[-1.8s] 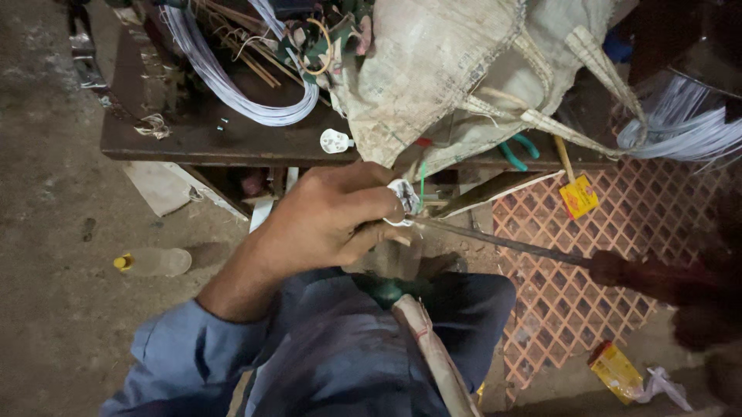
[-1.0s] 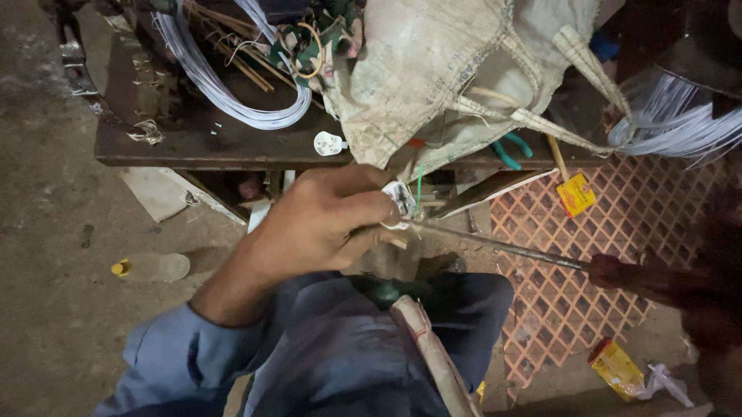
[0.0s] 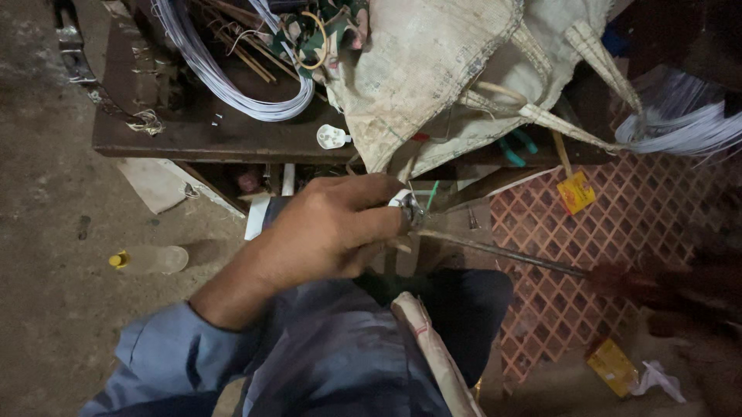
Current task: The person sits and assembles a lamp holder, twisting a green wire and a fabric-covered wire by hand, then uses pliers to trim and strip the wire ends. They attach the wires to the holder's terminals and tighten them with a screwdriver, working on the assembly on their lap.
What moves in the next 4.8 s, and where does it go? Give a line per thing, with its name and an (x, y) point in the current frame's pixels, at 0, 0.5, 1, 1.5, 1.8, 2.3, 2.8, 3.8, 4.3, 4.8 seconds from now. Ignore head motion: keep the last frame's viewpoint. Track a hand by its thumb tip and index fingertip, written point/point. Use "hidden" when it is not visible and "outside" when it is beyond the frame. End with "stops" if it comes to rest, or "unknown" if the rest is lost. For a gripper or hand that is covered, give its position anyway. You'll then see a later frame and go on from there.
white round plug base with terminals: (405, 207) (403, 201) (387, 205) (393, 215) (388, 214) (387, 213) (397, 217) (409, 220) (429, 219) (434, 225)
red-handled screwdriver: (562, 268) (562, 267) (521, 260) (454, 249) (456, 251) (464, 250) (469, 256) (460, 247) (467, 240) (472, 242)
fabric-covered cord with green wire: (427, 199) (426, 197) (411, 189) (416, 193) (414, 194) (413, 194) (418, 196) (421, 186) (420, 178) (426, 181)
left hand: (379, 242)/(388, 227) (382, 238)/(388, 222) (400, 236)/(389, 203) (394, 245)/(398, 191) (388, 243)/(389, 188) (388, 247)/(385, 189) (398, 247)/(392, 196) (395, 237)/(413, 182) (395, 238)/(428, 195) (422, 237)/(432, 212)
right hand: (380, 304)/(384, 291) (380, 302)/(385, 285) (498, 274)/(519, 246) (408, 244)/(427, 242) (408, 248)/(430, 245) (409, 249)/(427, 241) (430, 246)/(441, 233) (424, 234)/(441, 212) (437, 229)/(444, 217) (436, 235)/(448, 225)

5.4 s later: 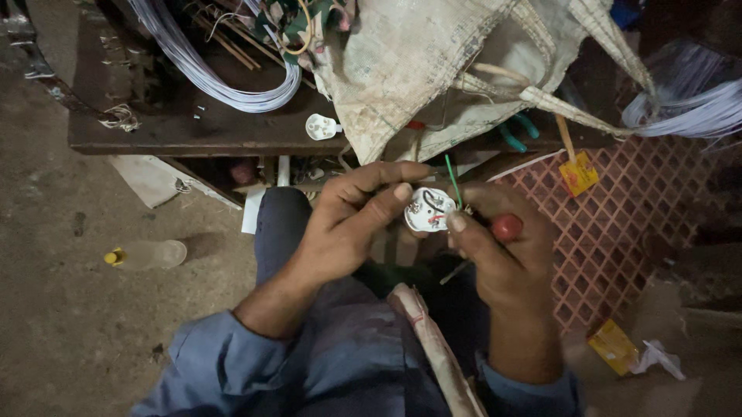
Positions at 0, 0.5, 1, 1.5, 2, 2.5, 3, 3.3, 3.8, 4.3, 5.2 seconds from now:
white round plug base with terminals: (429, 210) (419, 217) (425, 223) (427, 222) (412, 213) (397, 215) (391, 220) (393, 220) (380, 224) (370, 230) (364, 210)
red-handled screwdriver: (501, 232) (483, 236) (475, 246) (478, 239) (495, 243) (487, 233) (469, 251) (471, 240) (449, 230) (476, 259) (448, 313)
fabric-covered cord with green wire: (420, 162) (415, 172) (417, 173) (414, 173) (414, 166) (407, 169) (406, 171) (404, 172) (403, 173) (396, 179) (411, 182)
left hand: (407, 192)/(430, 175) (409, 235)/(424, 197) (416, 240)/(434, 197) (421, 239)/(437, 195) (396, 227)/(414, 186) (385, 230)/(403, 188) (378, 233)/(399, 195) (380, 233)/(398, 193) (378, 245)/(374, 200) (371, 248)/(368, 208) (350, 214)/(369, 191)
right hand: (459, 222)/(456, 198) (443, 227)/(449, 200) (440, 232)/(453, 205) (445, 229)/(451, 207) (452, 242)/(452, 208) (436, 235)/(445, 196) (417, 237)/(429, 226) (428, 237)/(427, 220) (404, 232)/(410, 220) (501, 221)/(494, 202) (491, 342)/(495, 333)

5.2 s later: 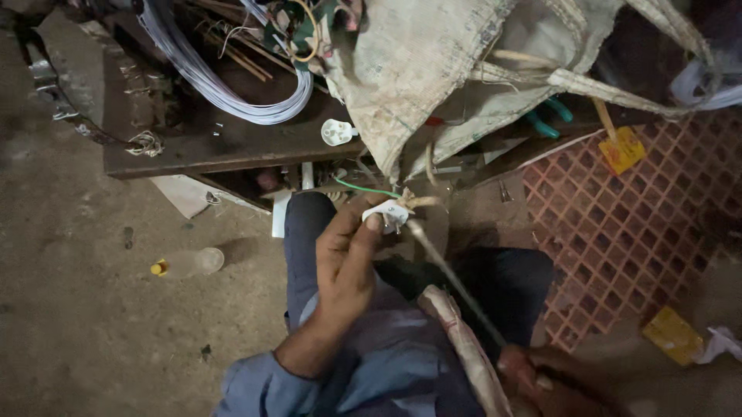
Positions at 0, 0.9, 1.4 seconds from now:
white round plug base with terminals: (386, 214) (394, 220) (401, 220)
left hand: (373, 219)/(391, 194) (388, 229)/(402, 210) (397, 235)/(403, 209)
right hand: (529, 345)/(534, 335) (541, 352)/(548, 353) (556, 351)/(564, 360)

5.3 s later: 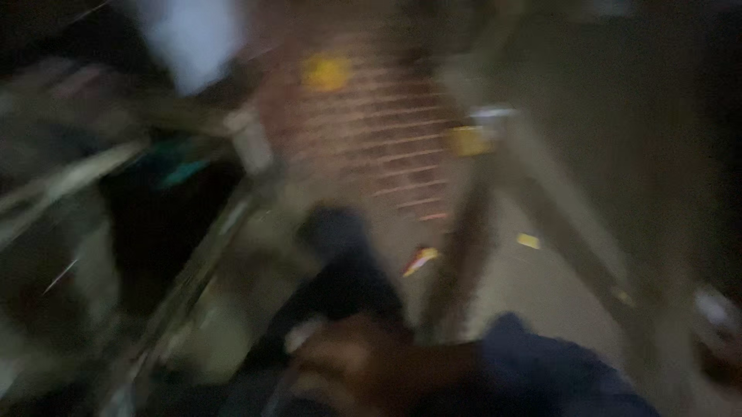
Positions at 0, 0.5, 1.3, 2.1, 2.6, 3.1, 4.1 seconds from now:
white round plug base with terminals: hidden (198, 368) (165, 377) (166, 413) hidden hidden (176, 380)
red-handled screwdriver: hidden (314, 333) (288, 356) hidden hidden hidden (293, 352)
right hand: (320, 380)/(317, 370) (352, 345)/(350, 330) (331, 367)/(331, 348) (314, 371)/(311, 356) unknown

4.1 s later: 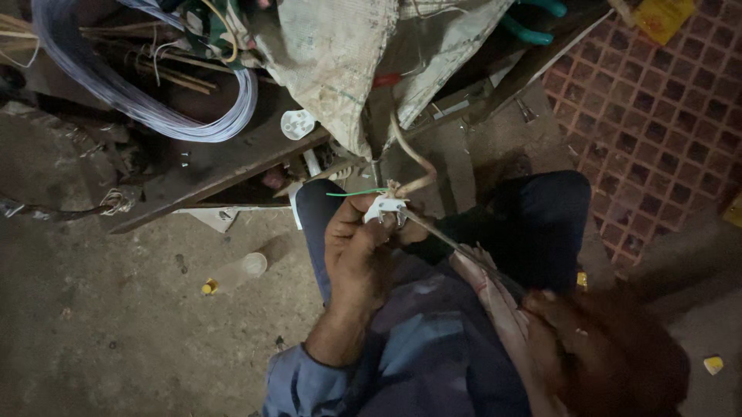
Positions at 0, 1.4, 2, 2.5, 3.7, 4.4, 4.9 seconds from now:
white round plug base with terminals: (385, 210) (394, 231) (395, 245) (399, 250) (397, 261) (392, 261) (382, 244)
red-handled screwdriver: (487, 269) (493, 273) (483, 298) (492, 302) (499, 313) (492, 310) hidden
fabric-covered cord with green wire: (424, 164) (428, 176) (427, 182) (427, 182) (424, 184) (422, 185) (404, 182)
left hand: (385, 220)/(391, 202) (396, 239)/(395, 220) (398, 256)/(392, 232) (402, 255)/(395, 230) (398, 269)/(391, 245) (390, 266)/(387, 243) (385, 251)/(369, 232)
right hand: (520, 318)/(533, 319) (529, 315)/(550, 294) (518, 323)/(512, 303) (516, 350)/(529, 329) (526, 347)/(526, 331) (508, 345)/(512, 333) (544, 329)/(543, 311)

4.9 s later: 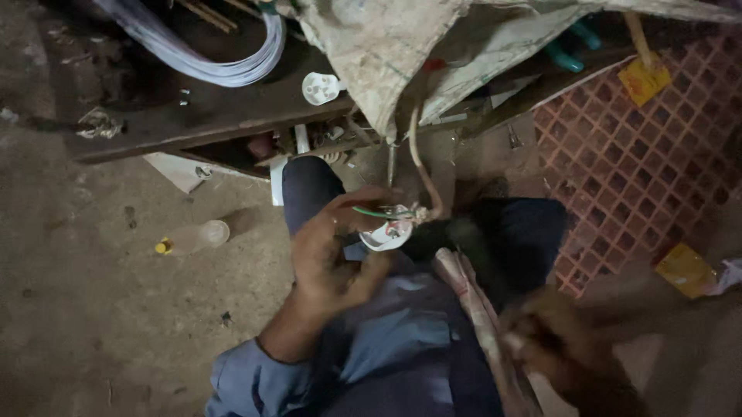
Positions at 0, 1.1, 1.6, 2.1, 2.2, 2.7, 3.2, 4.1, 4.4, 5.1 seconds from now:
white round plug base with terminals: (387, 231) (385, 234) (371, 242) (360, 261) (350, 258) (320, 242) (396, 237) (413, 233) (434, 237) (468, 231)
red-handled screwdriver: hidden (427, 188) (347, 93) outside outside outside stops
green-handled pliers: (570, 46) (570, 46) (570, 46) (570, 46) (570, 46) (570, 46) (567, 45) (499, 261) (508, 245) (514, 237)
fabric-covered cord with green wire: (423, 171) (419, 180) (407, 223) (401, 204) (392, 211) (371, 192) (426, 171) (433, 168) (448, 163) (458, 154)
left hand: (386, 238)/(379, 216) (389, 266)/(379, 210) (370, 261)/(375, 231) (371, 253)/(359, 251) (362, 257)/(352, 248) (325, 233)/(337, 223) (398, 249)/(395, 190) (409, 226)/(415, 206) (441, 241)/(440, 212) (475, 241)/(466, 165)
right hand: (511, 341)/(514, 324) (417, 246)/(428, 225) (366, 143)/(352, 96) outside (294, 11)/outside (524, 59)/(538, 53) (549, 51)/(549, 54) (483, 258)/(513, 245) (522, 246)/(529, 234) (505, 251)/(519, 238)

